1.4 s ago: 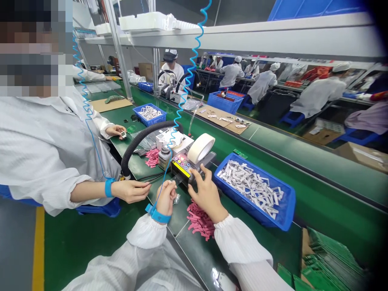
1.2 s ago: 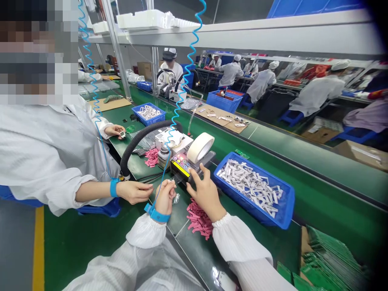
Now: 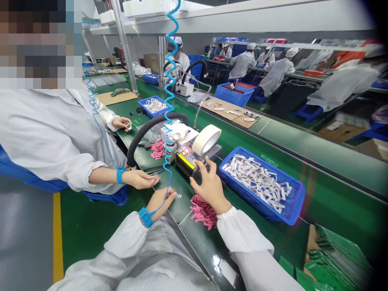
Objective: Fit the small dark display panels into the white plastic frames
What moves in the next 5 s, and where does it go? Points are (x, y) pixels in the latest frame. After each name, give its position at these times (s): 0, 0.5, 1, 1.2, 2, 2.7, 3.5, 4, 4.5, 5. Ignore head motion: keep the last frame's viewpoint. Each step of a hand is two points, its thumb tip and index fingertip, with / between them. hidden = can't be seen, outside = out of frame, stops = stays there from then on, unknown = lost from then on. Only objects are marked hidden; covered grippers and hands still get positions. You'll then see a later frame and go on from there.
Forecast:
left hand: (175, 194)/(172, 201) (175, 193)/(168, 194) (181, 187)/(177, 194) (184, 174)/(177, 167) (182, 165)/(181, 170) (154, 175)/(151, 183) (170, 168)/(168, 178) (177, 164)/(177, 169) (181, 169)/(176, 174) (156, 179)/(147, 188)

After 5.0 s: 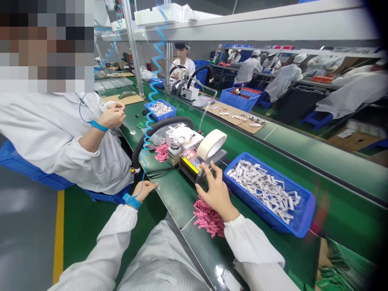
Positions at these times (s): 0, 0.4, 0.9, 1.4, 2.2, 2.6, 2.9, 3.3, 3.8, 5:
left hand: (159, 182)/(150, 191) (152, 175)/(143, 186) (185, 167)/(184, 176) (186, 169)/(187, 173) (181, 179)/(178, 175) (178, 168)/(178, 174) (180, 166)/(182, 170) (189, 169)/(189, 173) (189, 167)/(189, 168) (182, 175)/(181, 175)

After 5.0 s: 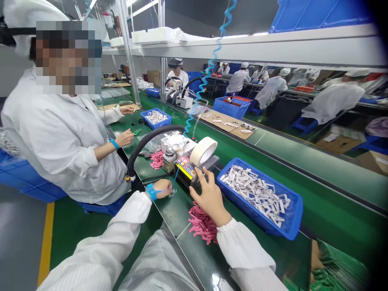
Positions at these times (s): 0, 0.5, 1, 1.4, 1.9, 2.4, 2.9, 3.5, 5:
small piece of clear tape: hidden hidden hidden hidden hidden hidden (155, 192) (157, 202) (156, 203)
left hand: (176, 181)/(176, 182) (168, 173)/(165, 174) (184, 175)/(179, 182) (164, 188)/(157, 196) (176, 184)/(169, 183) unknown

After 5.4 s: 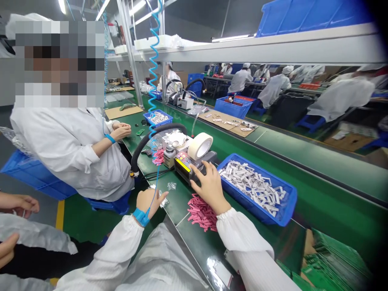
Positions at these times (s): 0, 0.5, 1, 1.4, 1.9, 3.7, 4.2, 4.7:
white plastic frame with dark display panel: (232, 259) (232, 259) (232, 259) (232, 259) (232, 259) hidden hidden (239, 236)
left hand: (167, 192)/(158, 202) (177, 173)/(175, 176) (179, 169)/(179, 172) (173, 195)/(179, 203) (195, 222)/(199, 224) unknown
right hand: (193, 179)/(191, 165) (194, 181)/(195, 163) (204, 196)/(205, 181) (192, 216)/(193, 206) (248, 272)/(257, 258) unknown

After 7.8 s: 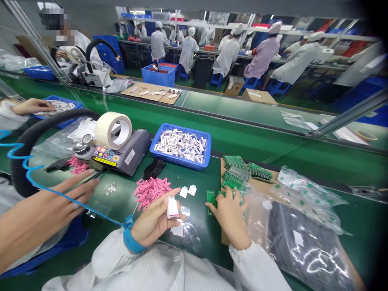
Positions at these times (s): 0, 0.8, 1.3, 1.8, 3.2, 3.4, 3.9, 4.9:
white plastic frame with dark display panel: (173, 208) (185, 207) (179, 205) (176, 208) hidden hidden hidden hidden
green circuit board: (211, 200) (188, 200) (178, 198) (176, 201) (185, 222) (190, 202) (239, 136) (224, 157)
left hand: (170, 199)/(178, 190) (184, 206)/(187, 195) (177, 200)/(181, 189) (175, 203)/(179, 193) (180, 216)/(194, 213) (190, 207)/(197, 194) (200, 196)/(195, 176) (180, 217)/(183, 212)
right hand: (211, 200)/(217, 201) (198, 203)/(190, 196) (186, 205)/(182, 197) (182, 211)/(182, 207) (201, 213)/(193, 213) (194, 214)/(195, 202) (240, 148)/(241, 146) (193, 207)/(187, 194)

